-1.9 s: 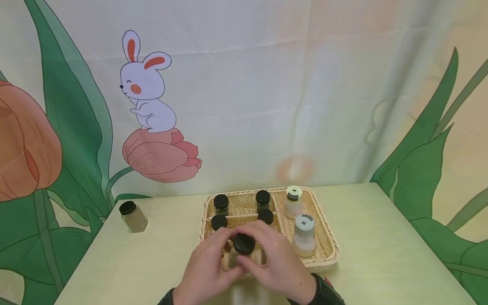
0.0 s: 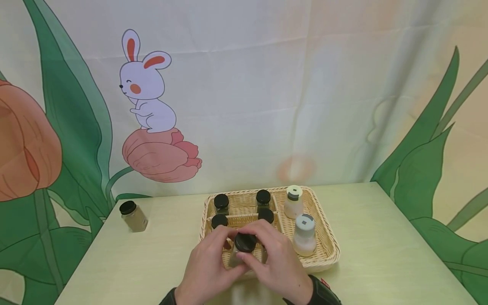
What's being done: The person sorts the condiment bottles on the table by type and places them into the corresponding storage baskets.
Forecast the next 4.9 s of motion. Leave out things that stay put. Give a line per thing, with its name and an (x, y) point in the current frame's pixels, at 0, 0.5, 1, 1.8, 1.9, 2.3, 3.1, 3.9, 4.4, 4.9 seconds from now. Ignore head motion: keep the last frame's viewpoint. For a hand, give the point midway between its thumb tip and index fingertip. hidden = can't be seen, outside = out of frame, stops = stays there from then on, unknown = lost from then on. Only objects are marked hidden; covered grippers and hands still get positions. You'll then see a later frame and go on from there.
left hand: (245, 245) (244, 243) (241, 241) (234, 235) (233, 234) (224, 228) (188, 204) (172, 200) (165, 200) (162, 200)

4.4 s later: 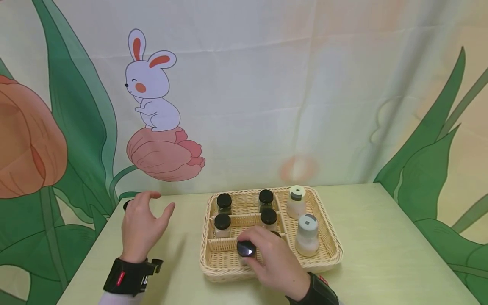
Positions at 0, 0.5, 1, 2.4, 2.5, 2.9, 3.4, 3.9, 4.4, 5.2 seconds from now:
black-lidded glass jar of tan powder: (128, 208) (128, 208) (128, 208) (128, 208) (128, 208) (128, 208) (141, 213) stops
left hand: (168, 199) (165, 199) (162, 200) (153, 205) (152, 205) (147, 204) (142, 203) (140, 205) (139, 208) (143, 212)

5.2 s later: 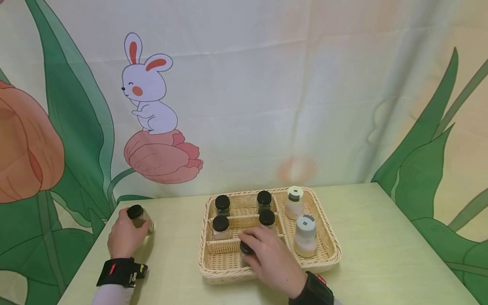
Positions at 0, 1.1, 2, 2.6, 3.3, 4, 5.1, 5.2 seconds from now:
black-lidded glass jar of tan powder: (140, 219) (141, 219) (143, 219) (148, 215) (161, 215) (180, 220) (205, 234) (207, 235)
left hand: (141, 215) (140, 209) (141, 208) (148, 203) (161, 203) (180, 207) (208, 221) (209, 222)
right hand: (240, 242) (241, 242) (242, 243) (242, 243) (243, 242) (245, 237) (255, 230) (256, 228)

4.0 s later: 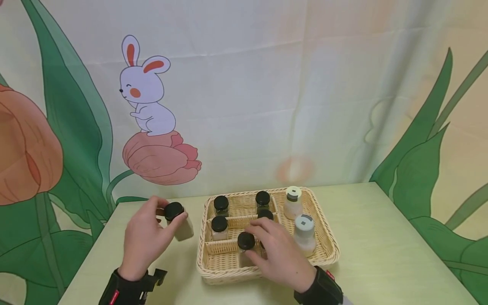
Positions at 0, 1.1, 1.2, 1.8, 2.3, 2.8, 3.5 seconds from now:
black-lidded glass jar of tan powder: (178, 221) (204, 235) (206, 236) (210, 240) (215, 246) (217, 251) (218, 256)
left hand: (179, 208) (207, 222) (208, 223) (213, 229) (218, 234) (220, 241) (223, 248)
right hand: (244, 238) (254, 230) (255, 229) (259, 225) (267, 219) (272, 217) (272, 216)

